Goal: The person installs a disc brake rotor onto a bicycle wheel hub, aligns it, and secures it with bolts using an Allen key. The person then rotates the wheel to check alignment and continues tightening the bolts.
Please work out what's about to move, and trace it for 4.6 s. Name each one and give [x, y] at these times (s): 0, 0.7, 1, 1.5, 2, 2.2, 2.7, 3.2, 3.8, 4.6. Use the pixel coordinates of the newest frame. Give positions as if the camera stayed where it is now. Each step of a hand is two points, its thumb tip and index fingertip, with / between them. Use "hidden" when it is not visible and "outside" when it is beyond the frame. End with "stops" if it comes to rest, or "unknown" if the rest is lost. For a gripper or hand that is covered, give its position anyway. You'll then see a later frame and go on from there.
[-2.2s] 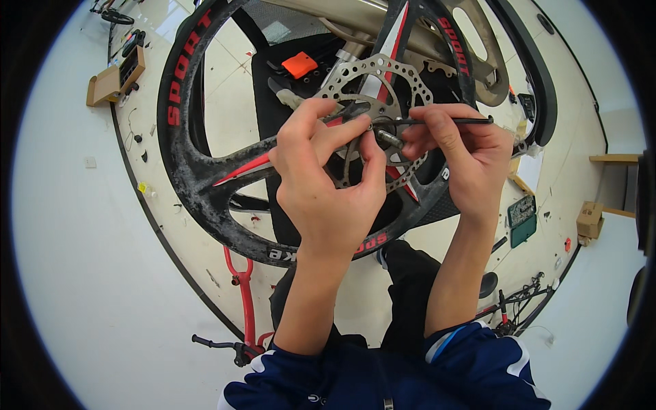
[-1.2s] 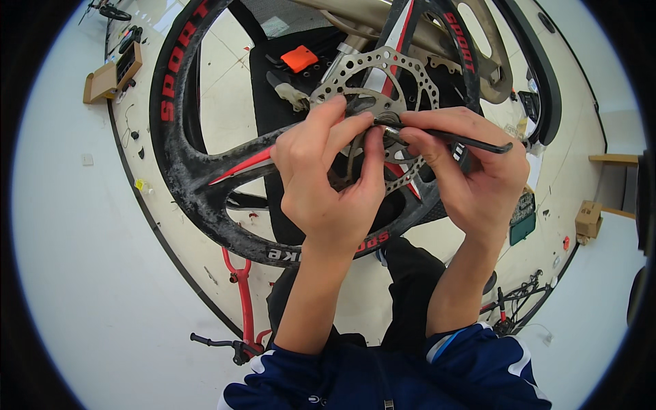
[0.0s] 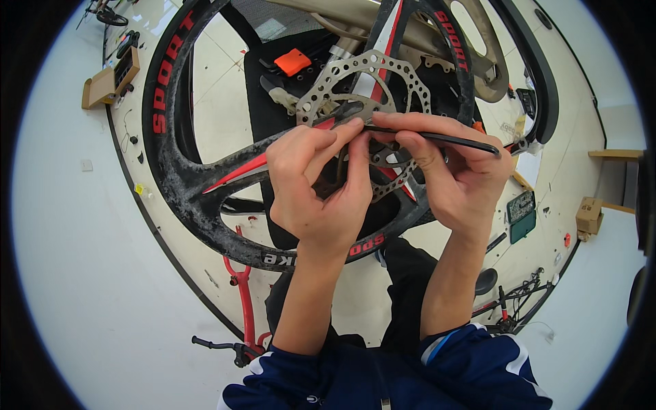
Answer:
black L-shaped Allen key: [439, 137] [434, 136] [416, 157] [360, 115] [336, 146] [362, 155] [356, 128] [413, 145] [428, 148] [433, 152]
silver disc brake rotor: [365, 123] [361, 123] [367, 123] [346, 119] [349, 119] [352, 119] [349, 121] [363, 117] [372, 122] [368, 118]
left hand: [358, 134]/[345, 125] [349, 137]/[347, 113] [341, 136]/[338, 113] [322, 140]/[304, 119] [320, 134]/[307, 116] [327, 133]/[311, 111] [326, 136]/[306, 117] [339, 141]/[340, 118] [359, 141]/[361, 118] [354, 141]/[361, 116]
right hand: [397, 134]/[392, 116] [390, 135]/[383, 112] [376, 140]/[385, 123] [356, 144]/[376, 140] [359, 145]/[362, 134] [363, 146]/[365, 135] [359, 137]/[372, 129] [366, 131]/[376, 115] [379, 136]/[388, 118] [383, 141]/[391, 123]

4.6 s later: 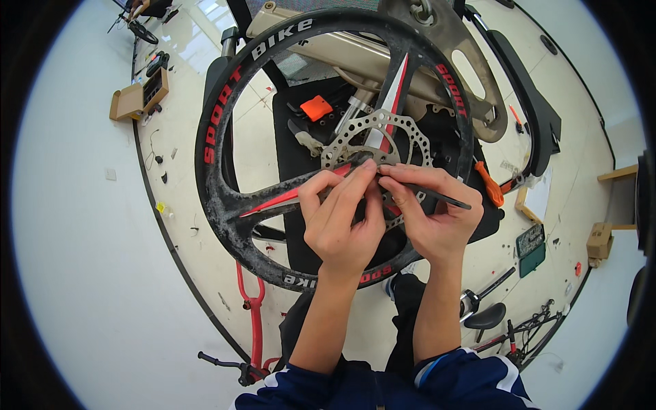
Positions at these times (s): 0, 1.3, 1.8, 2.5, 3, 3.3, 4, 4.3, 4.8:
black L-shaped Allen key: [428, 192] [424, 193] [427, 184] [431, 182] [429, 189] [429, 186] [425, 182] [423, 175] [415, 196]
left hand: [366, 183]/[371, 163] [371, 184]/[374, 163] [372, 180]/[374, 170] [371, 179]/[360, 152] [371, 179]/[361, 156] [370, 178]/[362, 157] [371, 180]/[373, 171] [373, 182]/[376, 169] [378, 179]/[383, 170]
right hand: [389, 183]/[395, 169] [386, 181]/[395, 169] [385, 178]/[397, 164] [394, 178]/[403, 161] [391, 180]/[396, 156] [386, 179]/[395, 161] [394, 178]/[403, 160] [419, 191]/[427, 151] [442, 181]/[442, 191]

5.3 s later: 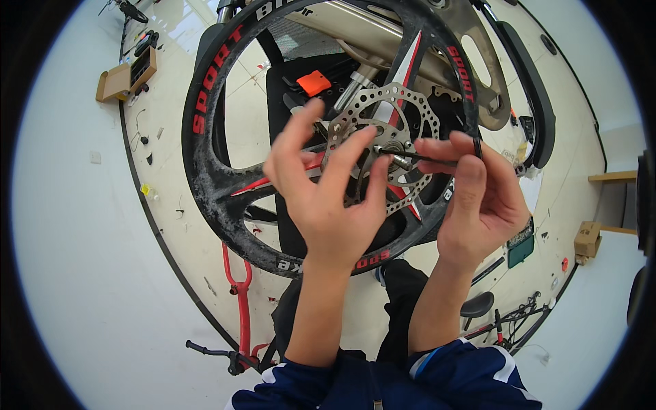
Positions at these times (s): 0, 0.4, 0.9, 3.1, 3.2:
black L-shaped Allen key: [436, 160] [470, 171] hidden hidden hidden
silver disc brake rotor: [384, 146] [384, 146] [379, 146] [367, 156] [367, 156]
left hand: [374, 159]/[372, 135] [377, 161]/[381, 145] [378, 164]/[377, 143] [336, 156]/[327, 126] [324, 155]/[314, 126]
right hand: [460, 158]/[460, 132] [518, 172]/[505, 147] [414, 158]/[401, 140] [360, 226]/[355, 216] [351, 216]/[347, 207]

